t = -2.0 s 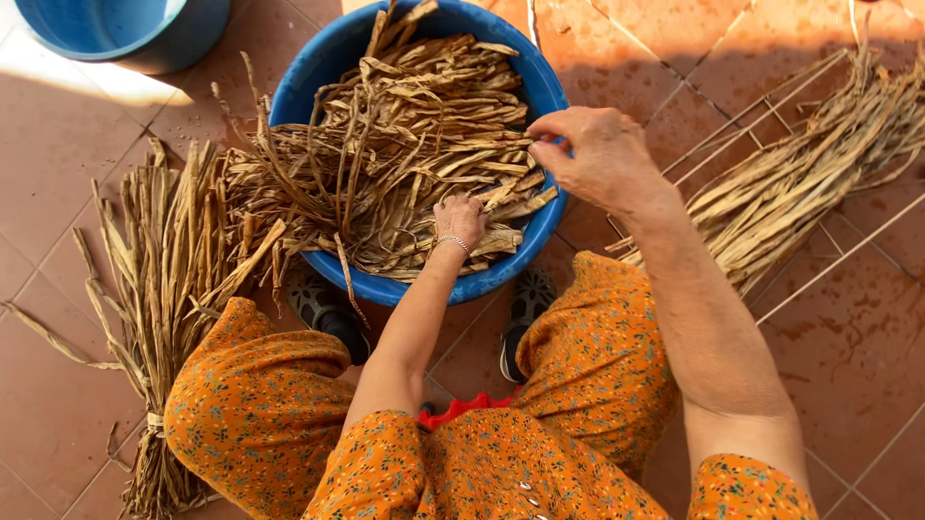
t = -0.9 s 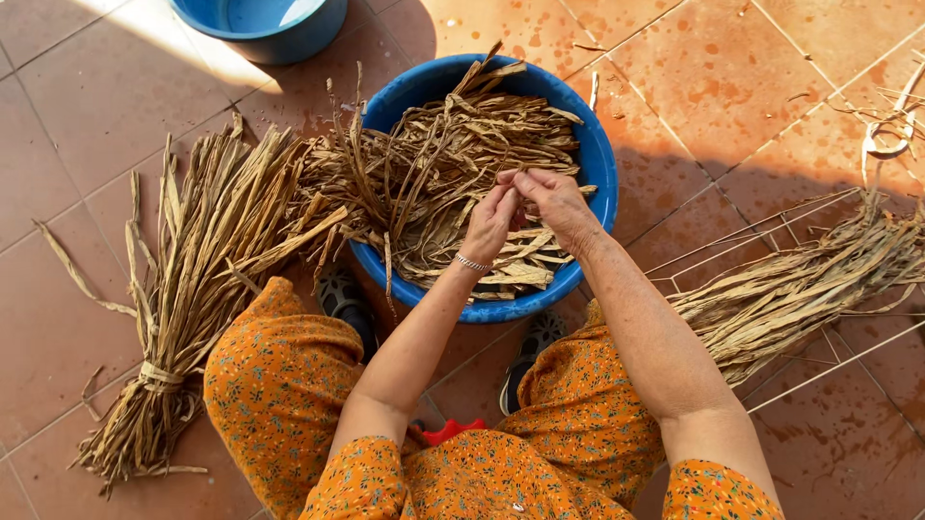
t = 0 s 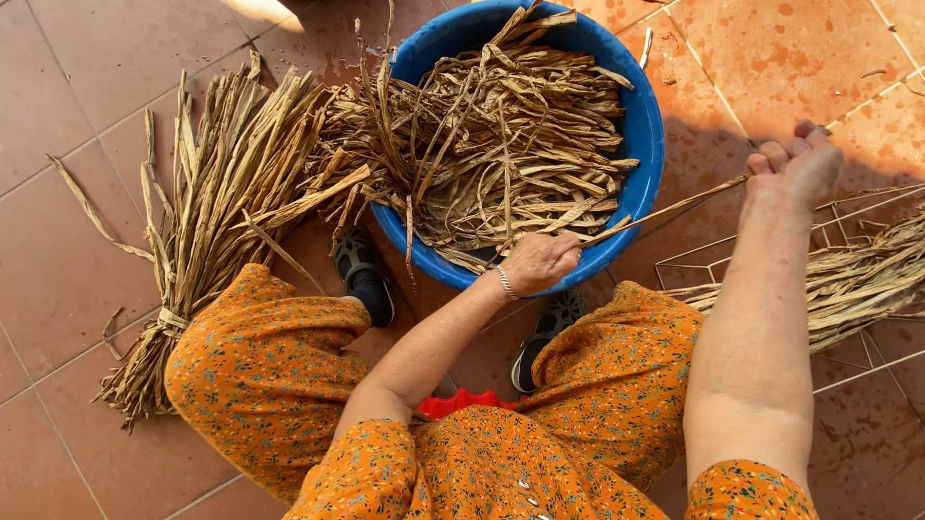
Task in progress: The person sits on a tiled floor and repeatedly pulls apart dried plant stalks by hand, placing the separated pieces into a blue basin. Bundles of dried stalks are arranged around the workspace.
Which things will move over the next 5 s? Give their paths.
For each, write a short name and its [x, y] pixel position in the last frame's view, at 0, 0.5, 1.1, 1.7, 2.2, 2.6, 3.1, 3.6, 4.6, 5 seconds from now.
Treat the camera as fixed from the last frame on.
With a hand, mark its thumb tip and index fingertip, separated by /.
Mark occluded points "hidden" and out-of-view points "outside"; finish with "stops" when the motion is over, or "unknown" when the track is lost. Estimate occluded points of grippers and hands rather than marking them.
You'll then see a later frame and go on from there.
bunch of dried plant stalks: [650, 217] [658, 239] [644, 226] [628, 248] [602, 158] [603, 177] [623, 175] [653, 203] [649, 211] [636, 226]
left hand: [574, 250]/[569, 258] [490, 265]/[489, 267] [478, 243]/[477, 238] [554, 194]/[562, 189] [583, 193]/[588, 184] [593, 110]/[602, 111] [632, 132]/[623, 146] [616, 233]/[614, 235] [448, 248]/[447, 241] [530, 218]/[540, 204]
right hand: [814, 130]/[803, 126] [897, 179]/[882, 183] [733, 136]/[707, 143] [645, 161]/[643, 171] [615, 106]/[607, 110] [606, 97]/[586, 106] [672, 86]/[651, 93] [745, 115]/[736, 116] [718, 143]/[697, 154] [685, 125]/[669, 140]

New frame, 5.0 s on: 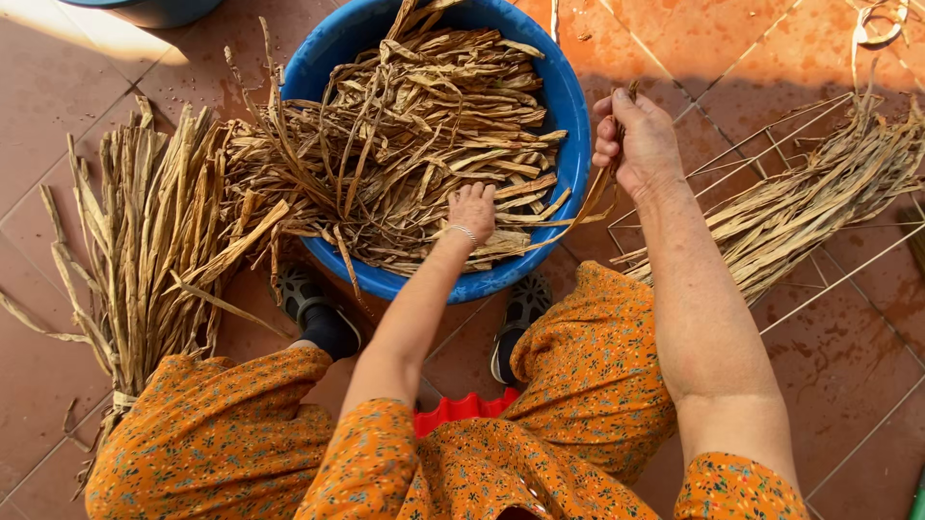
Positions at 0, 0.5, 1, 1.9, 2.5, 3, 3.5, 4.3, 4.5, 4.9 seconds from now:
bunch of dried plant stalks: [590, 202] [594, 198] [552, 170] [606, 141] [615, 200] [618, 212] [643, 201] [603, 214] [589, 187] [576, 164]
left hand: [485, 205]/[492, 187] [503, 161]/[507, 163] [529, 108]/[542, 92] [592, 176]/[584, 186] [563, 264]/[555, 264] [474, 281]/[469, 283] [429, 253]/[433, 249] [519, 147]/[522, 145] [536, 137]/[541, 134] [556, 109]/[565, 116]
right hand: [619, 86]/[606, 105] [595, 96]/[583, 107] [541, 88]/[524, 91] [662, 52]/[649, 57] [777, 102]/[764, 101] [816, 127]/[810, 125] [740, 105]/[718, 113] [587, 101]/[582, 113] [567, 78]/[566, 85] [573, 63]/[561, 73]

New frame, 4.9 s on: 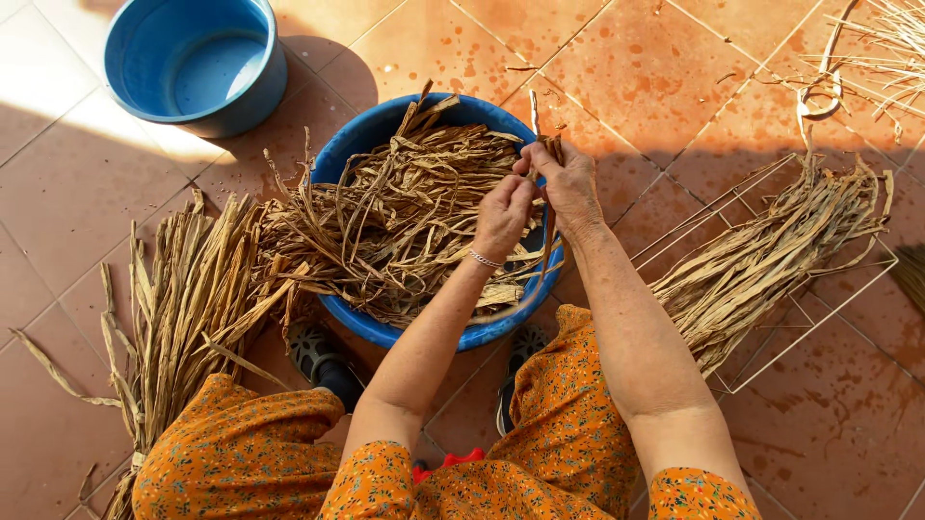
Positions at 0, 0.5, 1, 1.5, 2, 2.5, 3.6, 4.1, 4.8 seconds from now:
bunch of dried plant stalks: [549, 224] [596, 221] [601, 257] [599, 255] [605, 256] [608, 252] [573, 215] [592, 258] [618, 211]
left hand: [529, 181]/[537, 187] [570, 250]/[569, 253] [503, 321]/[500, 321] [442, 309]/[441, 308] [516, 268]/[518, 260] [544, 217]/[549, 222] [550, 245]/[546, 253] [505, 313]/[498, 323] [433, 293]/[437, 269]
right hand: [536, 145]/[528, 154] [659, 135]/[655, 133] [754, 178]/[746, 172] [703, 164]/[686, 165] [628, 162]/[623, 174] [590, 174]/[591, 180] [619, 134]/[609, 142] [707, 161]/[700, 166] [763, 171]/[738, 168]

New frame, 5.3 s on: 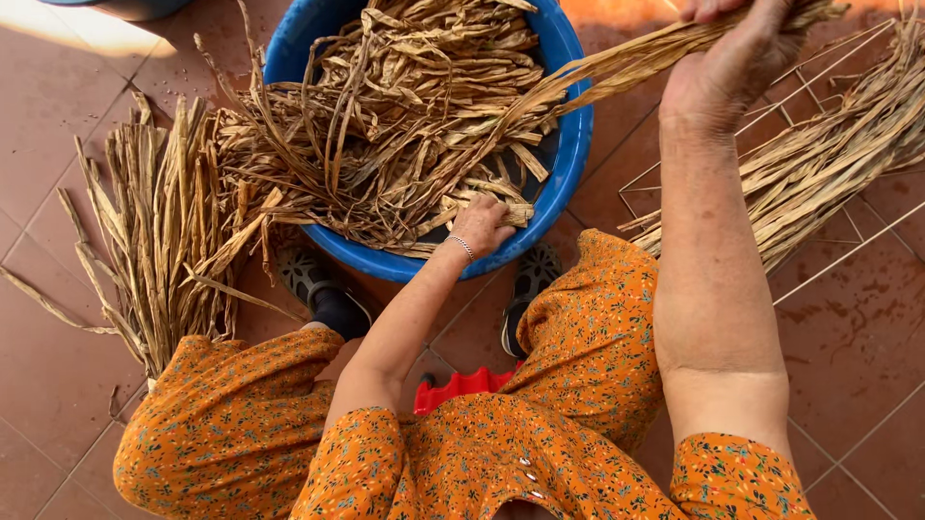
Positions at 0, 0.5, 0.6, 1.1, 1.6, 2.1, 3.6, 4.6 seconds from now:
bunch of dried plant stalks: [614, 68] [603, 88] [605, 83] [531, 133] [604, 72] [625, 120] [588, 101] [483, 89]
left hand: [506, 229]/[506, 212] [502, 227]/[505, 210] [506, 221]/[508, 210] [479, 84]/[495, 94] [574, 96]/[577, 94] [538, 201]/[536, 203] [451, 179]/[457, 186] [446, 103]/[443, 125]
right hand: outside/[741, 8] outside/[641, 10] outside [516, 45]/[491, 44] outside outside outside/[589, 5] [456, 87]/[470, 69]

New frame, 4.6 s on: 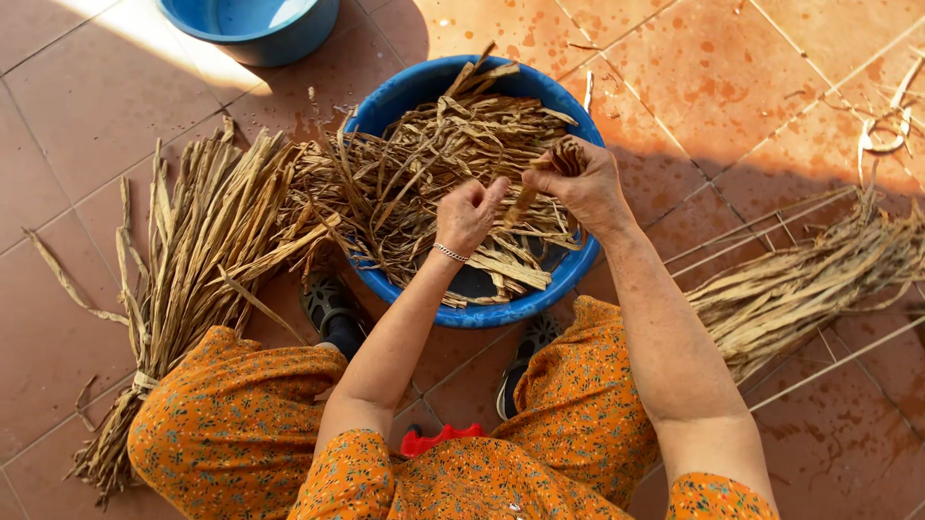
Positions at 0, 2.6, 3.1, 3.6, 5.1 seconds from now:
bunch of dried plant stalks: [546, 181] hidden [646, 220] [603, 234] [649, 222]
left hand: [503, 186]/[493, 203] [457, 279]/[455, 281] [513, 295]/[520, 285] [539, 211]/[544, 223] [619, 255]/[612, 256]

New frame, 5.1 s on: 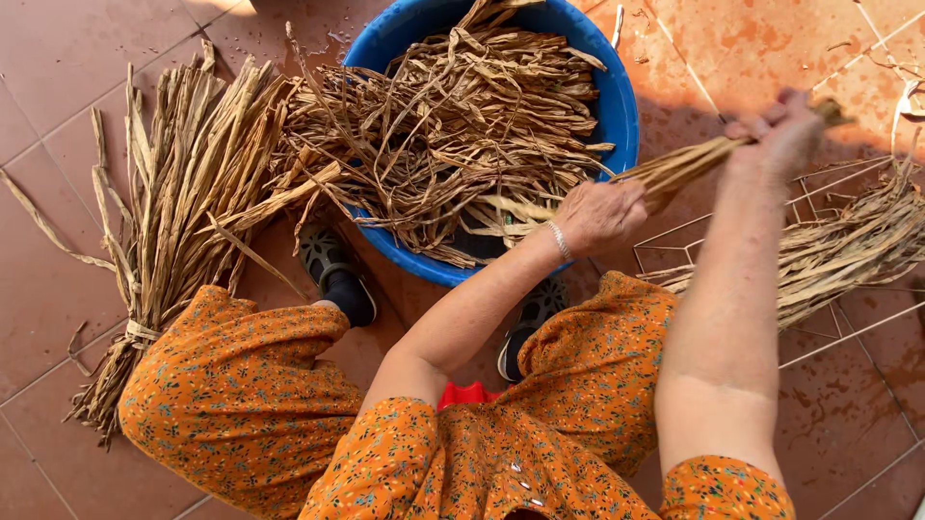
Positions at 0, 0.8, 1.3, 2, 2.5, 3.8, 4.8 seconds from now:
bunch of dried plant stalks: [668, 170] [686, 222] [688, 200] [683, 136] [630, 156] [590, 160] [671, 187]
left hand: [635, 207]/[626, 207] [501, 263]/[499, 258] [435, 211]/[434, 210] [540, 230]/[540, 214] [554, 119]/[568, 132] [587, 92]/[595, 103] [606, 224]/[598, 227]
right hand: [806, 100]/[791, 101] [909, 203]/[893, 204] [911, 170]/[896, 174] [769, 64]/[753, 85] [630, 82]/[614, 77] [616, 64]/[596, 67] [834, 89]/[810, 100]

